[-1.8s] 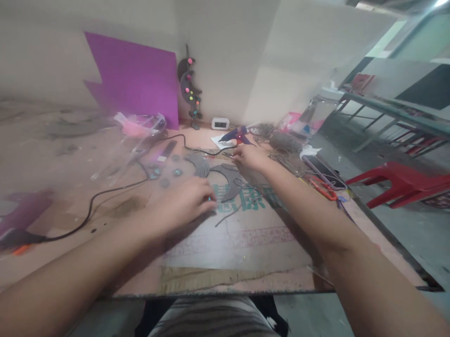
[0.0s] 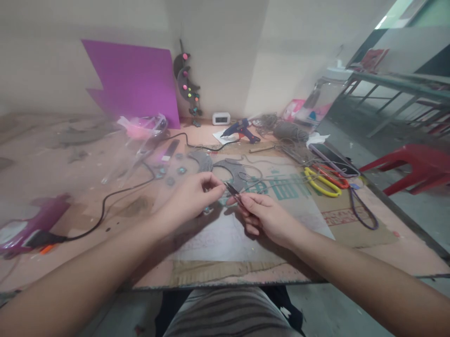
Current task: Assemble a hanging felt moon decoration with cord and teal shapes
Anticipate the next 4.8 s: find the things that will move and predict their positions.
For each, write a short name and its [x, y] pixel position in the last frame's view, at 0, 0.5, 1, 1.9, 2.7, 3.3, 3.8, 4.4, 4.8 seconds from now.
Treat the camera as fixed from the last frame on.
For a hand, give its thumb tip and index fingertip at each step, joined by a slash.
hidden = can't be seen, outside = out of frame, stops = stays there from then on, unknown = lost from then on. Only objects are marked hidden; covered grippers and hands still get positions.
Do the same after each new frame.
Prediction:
blue hot glue gun: [240, 129] [240, 129] [240, 129] [240, 129] [241, 128] [270, 139] [261, 174] stops
pink thread snips: [237, 196] [237, 194] [269, 160] [261, 171] [264, 169] [264, 169] hidden hidden hidden
right hand: [238, 196]/[231, 205] [240, 195]/[232, 204] [271, 166]/[265, 157] [258, 175]/[255, 167] [242, 137]/[245, 133] [257, 153]/[258, 156] [255, 184]/[260, 197] [256, 185]/[262, 193] [255, 185]/[260, 189]

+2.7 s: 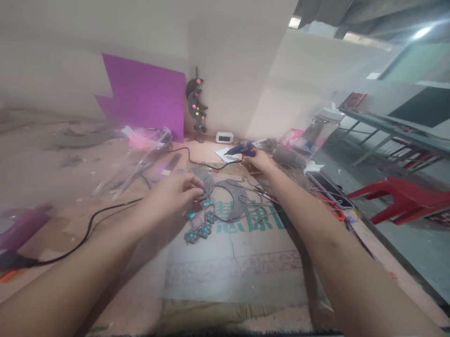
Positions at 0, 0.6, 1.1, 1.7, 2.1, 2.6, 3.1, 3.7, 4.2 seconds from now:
blue hot glue gun: [243, 150] [277, 170] [268, 206] stops
left hand: [203, 191]/[203, 190] [217, 200]/[215, 201] [220, 204]/[221, 205] stops
right hand: [244, 158]/[247, 154] [261, 180]/[261, 182] [259, 212]/[262, 225] [258, 212]/[263, 220] stops

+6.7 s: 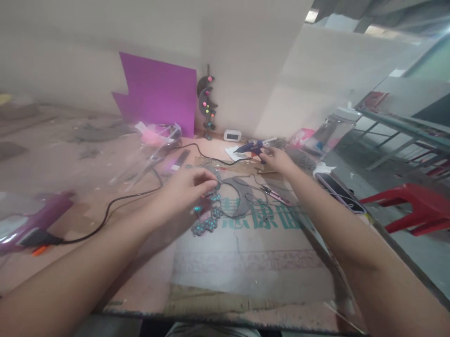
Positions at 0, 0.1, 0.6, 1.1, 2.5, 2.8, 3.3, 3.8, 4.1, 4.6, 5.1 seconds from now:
small teal and gray felt shape: [215, 187] [218, 185] [223, 193] [232, 208] [242, 219] [243, 219] [242, 219] [242, 219] [243, 220] [244, 222] [246, 223]
left hand: [218, 183]/[215, 187] [219, 183]/[216, 186] [225, 196]/[222, 189] [233, 208]/[227, 203] [239, 220]/[235, 215] [242, 220]/[236, 217] [240, 220]/[237, 218] [238, 219]/[240, 217] [241, 220]/[239, 220] [240, 225]/[242, 228] [239, 223]/[240, 225]
right hand: [259, 154]/[263, 151] [266, 160]/[269, 156] [229, 215]/[229, 218] [252, 217]/[247, 214] [248, 222]/[244, 223] [248, 223]/[244, 223] [247, 224]/[243, 223] [247, 223]/[244, 223] [247, 225]/[244, 225] [249, 224]/[245, 224] [253, 224]/[248, 223]

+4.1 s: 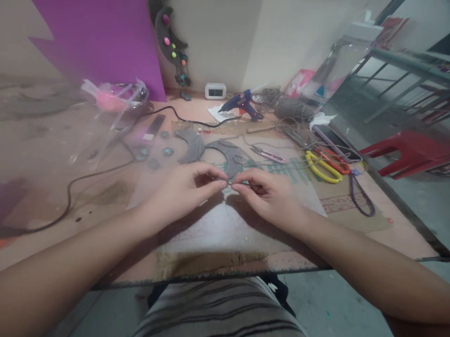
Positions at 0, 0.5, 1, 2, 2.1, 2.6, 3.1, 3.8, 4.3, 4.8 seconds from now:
left hand: [225, 183]/[225, 184] [226, 188]/[229, 191] [224, 187]/[226, 188] [226, 188]/[228, 191] [225, 188]/[228, 191] [225, 185]/[226, 187] [226, 184]/[228, 187] [226, 185]/[227, 188] [225, 189]/[228, 193] [226, 190]/[226, 191]
right hand: [233, 187]/[231, 187] [235, 185]/[232, 187] [240, 185]/[233, 185] [233, 186]/[234, 193] [232, 187]/[234, 194] [237, 187]/[235, 178] [237, 187]/[232, 184] [237, 185]/[233, 190] [230, 190]/[237, 189] [236, 190]/[233, 190]

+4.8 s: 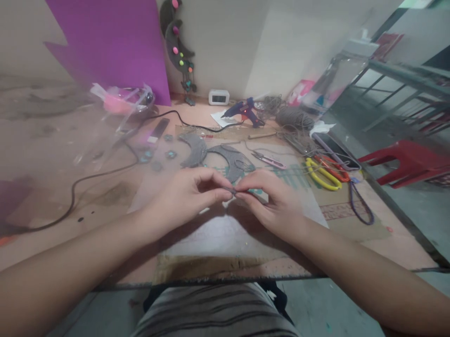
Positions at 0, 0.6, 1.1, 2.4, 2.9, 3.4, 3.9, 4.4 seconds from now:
gray felt moon with cord: [235, 161] [235, 161] [235, 161] [235, 161] [235, 161] [235, 161] [235, 161] [227, 152]
small teal and gray felt shape: [233, 192] [231, 188] [230, 181] [231, 193] [233, 198] [232, 183] [230, 187] [238, 153]
left hand: [228, 194]/[228, 195] [227, 184]/[226, 184] [225, 179]/[220, 177] [222, 186]/[228, 191] [225, 194]/[230, 200] [223, 181]/[229, 182] [225, 188]/[233, 186] [239, 177]/[250, 168]
right hand: [238, 194]/[236, 195] [246, 187]/[247, 179] [262, 199]/[254, 204] [233, 198]/[237, 197] [230, 204]/[237, 206] [240, 185]/[241, 183] [229, 190]/[231, 196] [242, 151]/[241, 159]

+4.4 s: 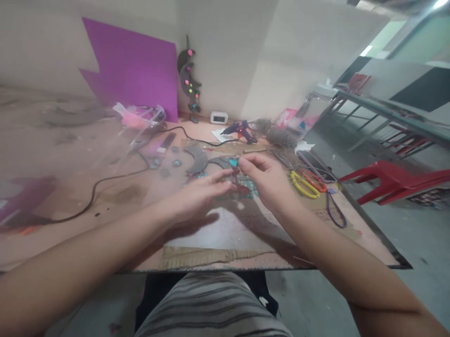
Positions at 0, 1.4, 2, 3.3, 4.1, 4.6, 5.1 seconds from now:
small teal and gray felt shape: [233, 163] [229, 181] [234, 175] [227, 185] [213, 168] [220, 154] [222, 153]
left hand: [234, 180]/[242, 175] [210, 170]/[208, 169] [203, 167]/[206, 164] [224, 183]/[223, 184] [212, 168]/[207, 172] [220, 155]/[217, 158] [221, 153]/[217, 159]
right hand: [236, 161]/[236, 167] [234, 178]/[233, 183] [240, 174]/[239, 178] [230, 181]/[232, 188] [233, 172]/[232, 167] [237, 153]/[237, 149] [227, 153]/[226, 153]

